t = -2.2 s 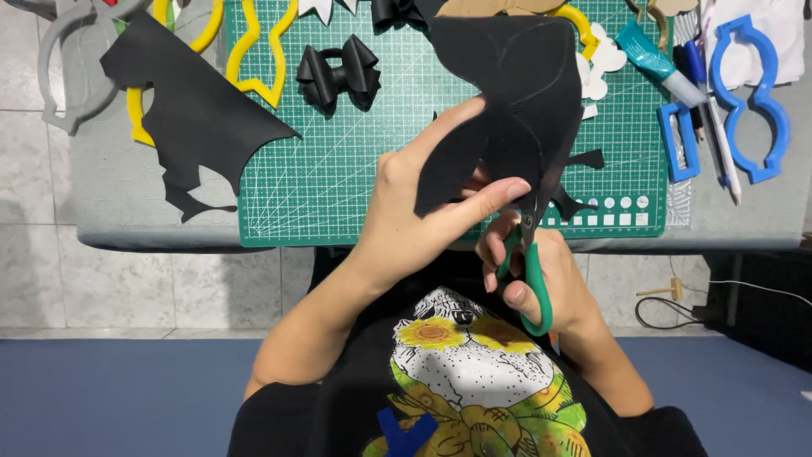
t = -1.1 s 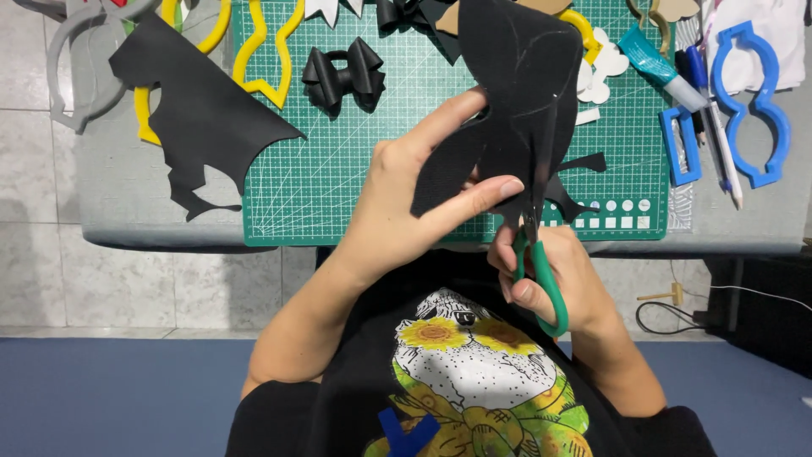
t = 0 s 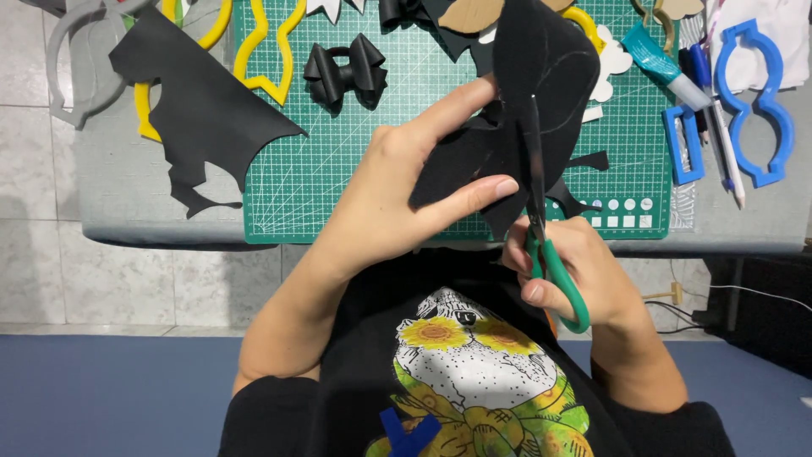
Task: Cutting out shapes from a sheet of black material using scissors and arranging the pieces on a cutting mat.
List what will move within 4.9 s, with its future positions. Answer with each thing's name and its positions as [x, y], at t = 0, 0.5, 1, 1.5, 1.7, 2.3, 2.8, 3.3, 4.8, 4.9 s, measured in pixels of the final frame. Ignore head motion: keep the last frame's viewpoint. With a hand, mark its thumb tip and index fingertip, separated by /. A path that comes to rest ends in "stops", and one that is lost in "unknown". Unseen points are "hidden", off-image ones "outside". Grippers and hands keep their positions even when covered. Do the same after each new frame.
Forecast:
green-handled scissors: [537, 231] [537, 230] [540, 230] [542, 226] [535, 226] [539, 230] [538, 232] [536, 232] [567, 177] [568, 178]
black four-petal fabric piece: [514, 127] [521, 139] [520, 143] [525, 148] [534, 148] [539, 157] [528, 163] [541, 157] [568, 149] [568, 149]
left hand: [505, 184]/[493, 87] [511, 195]/[515, 83] [507, 198]/[522, 77] [497, 228]/[522, 80] [507, 183]/[523, 96] [517, 188]/[541, 83] [521, 190]/[531, 74] [529, 173]/[513, 180] [563, 174]/[534, 200] [563, 174]/[537, 203]
right hand: [527, 291]/[532, 274] [536, 294]/[532, 271] [528, 295]/[535, 279] [521, 292]/[543, 274] [514, 294]/[539, 273] [537, 298]/[532, 272] [513, 286]/[519, 274] [490, 268]/[492, 259] [495, 252]/[502, 245] [495, 250]/[501, 212]

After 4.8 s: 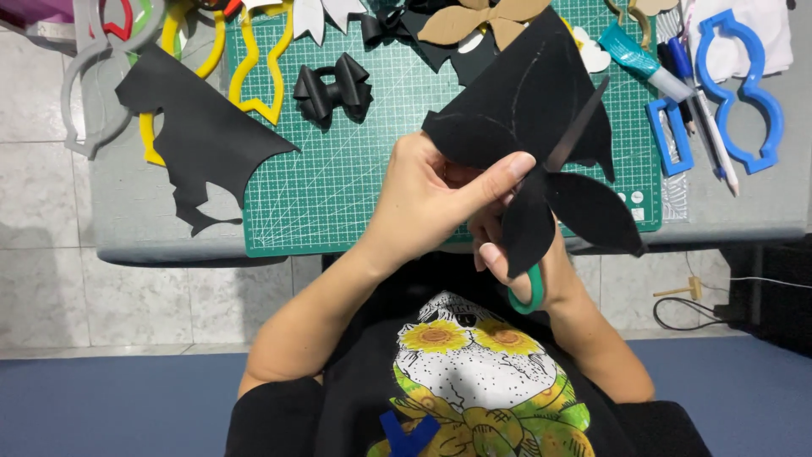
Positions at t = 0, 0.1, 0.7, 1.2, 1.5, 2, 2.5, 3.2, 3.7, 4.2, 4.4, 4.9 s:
green-handled scissors: [548, 171] [549, 171] [556, 169] [546, 174] [548, 175] [545, 176] [543, 186] [538, 199] [541, 195] [545, 197] [546, 197] [549, 204]
black four-petal fabric piece: [533, 142] [534, 142] [540, 142] [528, 135] [529, 131] [525, 132] [511, 131] [497, 137] [498, 141] [498, 153] stops
left hand: [529, 166]/[507, 193] [530, 167]/[511, 196] [537, 154]/[497, 210] [529, 148]/[503, 201] [541, 144]/[500, 203] [528, 146]/[503, 179] [530, 145]/[526, 139] [518, 150]/[515, 139] [520, 158]/[499, 178] [519, 166]/[469, 197] [520, 169]/[479, 195] [522, 169]/[488, 192]
right hand: [483, 249]/[491, 241] [483, 246]/[488, 209] [479, 246]/[489, 234] [481, 242]/[495, 246] [482, 236]/[498, 242] [486, 237]/[497, 238] [490, 242]/[480, 241] [497, 252]/[503, 276] [512, 256]/[504, 239] [513, 256]/[507, 250] [514, 255]/[513, 264] [508, 248]/[514, 262]

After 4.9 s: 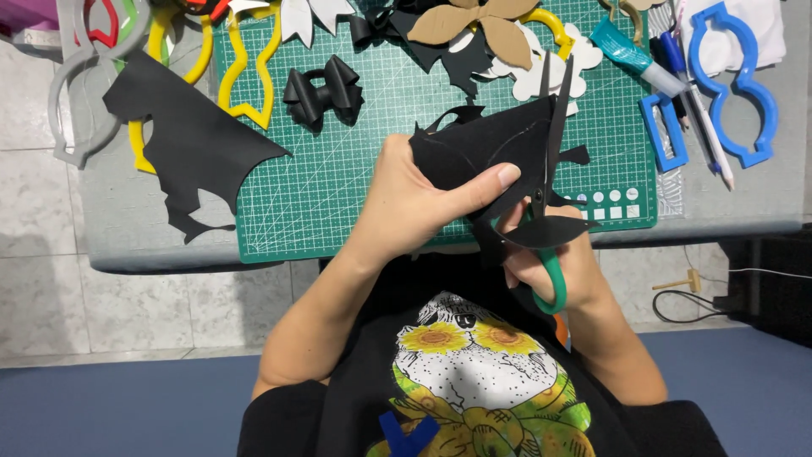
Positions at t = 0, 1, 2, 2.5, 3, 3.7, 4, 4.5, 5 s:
black four-petal fabric piece: [492, 157] [477, 155] [482, 120] [473, 92] [482, 69] [490, 67] [492, 66] [492, 76] [490, 74]
left hand: [512, 170]/[479, 194] [504, 169]/[489, 188] [465, 122]/[496, 136] [505, 151]/[488, 132] [499, 137]/[485, 155] [500, 153]/[492, 158] [513, 146]/[490, 158] [515, 152]/[486, 173] [510, 151]/[480, 167]
right hand: [502, 249]/[508, 263] [516, 254]/[529, 252] [510, 244]/[522, 256] [480, 244]/[492, 252] [512, 250]/[533, 247] [517, 253]/[532, 247] [519, 250]/[541, 249] [497, 251]/[511, 244] [492, 247]/[508, 255]

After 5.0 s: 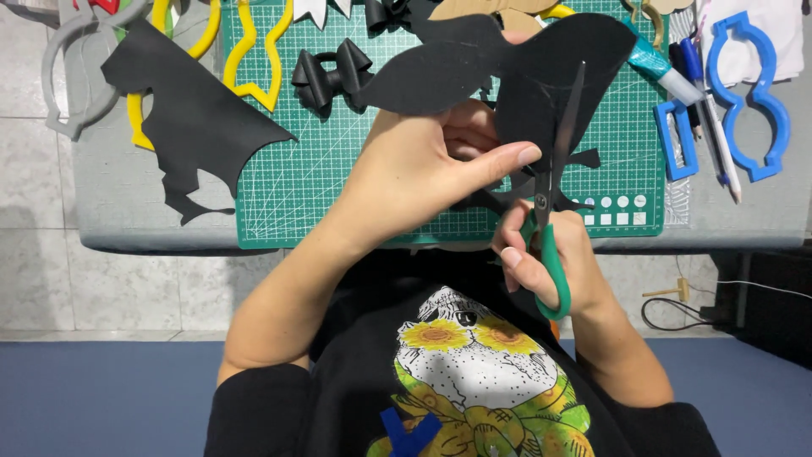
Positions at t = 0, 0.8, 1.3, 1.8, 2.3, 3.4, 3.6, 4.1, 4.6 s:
green-handled scissors: [543, 203] [550, 199] [551, 199] [558, 205] [556, 206] [564, 219] [564, 225] [622, 139] [626, 136]
black four-petal fabric piece: [518, 70] [522, 73] [523, 82] [525, 88] [528, 111] [517, 122] [500, 111] [460, 153] [491, 167]
left hand: [532, 152]/[498, 166] [540, 144]/[541, 45] [540, 145]/[533, 35] [536, 148]/[541, 36] [544, 159]/[550, 29] [521, 184]/[546, 74] [508, 170]/[538, 80] [536, 191]/[510, 162] [459, 166]/[491, 168]
right hand: [503, 249]/[517, 258] [510, 244]/[526, 253] [515, 249]/[529, 242] [526, 249]/[548, 262] [528, 255]/[545, 250] [544, 261]/[571, 270] [545, 282]/[582, 268] [530, 179]/[533, 167] [552, 183]/[562, 172]

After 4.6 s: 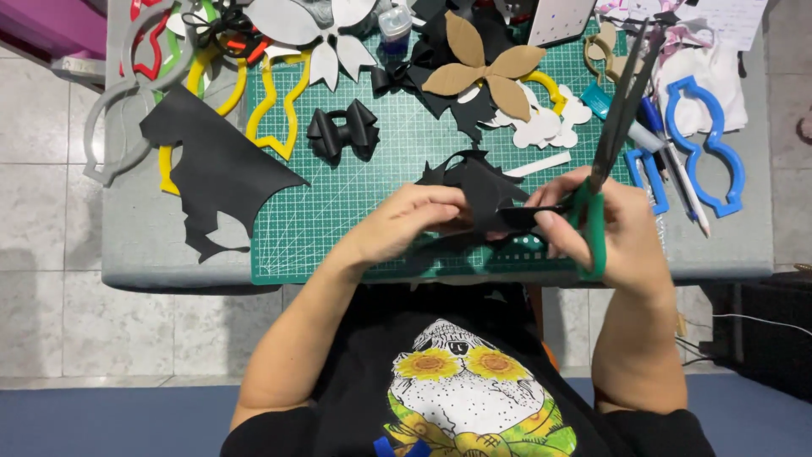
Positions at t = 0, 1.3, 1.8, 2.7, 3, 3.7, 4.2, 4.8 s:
green-handled scissors: [599, 175] [510, 258] [516, 260] [518, 261] [525, 258] [522, 257] [531, 251] [529, 260]
black four-petal fabric piece: [485, 203] [502, 206] [514, 217] [513, 216] [518, 217] [507, 227] [511, 234] [509, 237]
left hand: [456, 202]/[485, 204] [495, 213]/[494, 207] [508, 233]/[504, 223] [516, 226]/[510, 214] [520, 222]/[518, 221] [514, 217]/[510, 220] [526, 218]/[522, 219] [517, 212]/[520, 219]
right hand: [539, 216]/[547, 207] [482, 308]/[470, 293] [473, 307]/[464, 290] [481, 308]/[478, 317] [496, 316]/[475, 304] [492, 302]/[492, 316] [511, 307]/[494, 305] [503, 319]/[504, 310]

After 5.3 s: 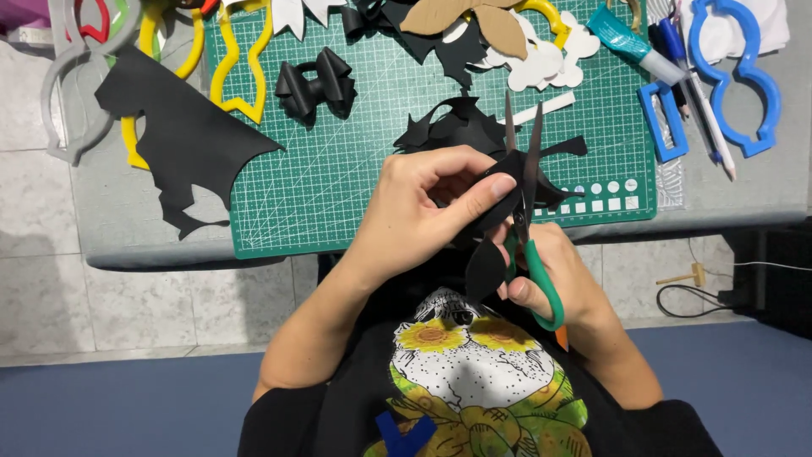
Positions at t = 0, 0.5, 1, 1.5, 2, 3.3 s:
green-handled scissors: [523, 222] [521, 225] [520, 186] [635, 176] [624, 162] [624, 154]
black four-petal fabric piece: [495, 213] [488, 216] [477, 199] [343, 204] [335, 242] [349, 161]
left hand: [514, 183]/[515, 190] [507, 185]/[507, 192] [488, 153]/[490, 160] [357, 196]/[341, 187] [342, 237]/[334, 229] [433, 207]/[434, 197]
right hand: [503, 285]/[500, 282] [494, 290]/[502, 277] [480, 232]/[489, 238] [597, 220]/[628, 189] [446, 220]/[471, 134] [582, 207]/[616, 170]

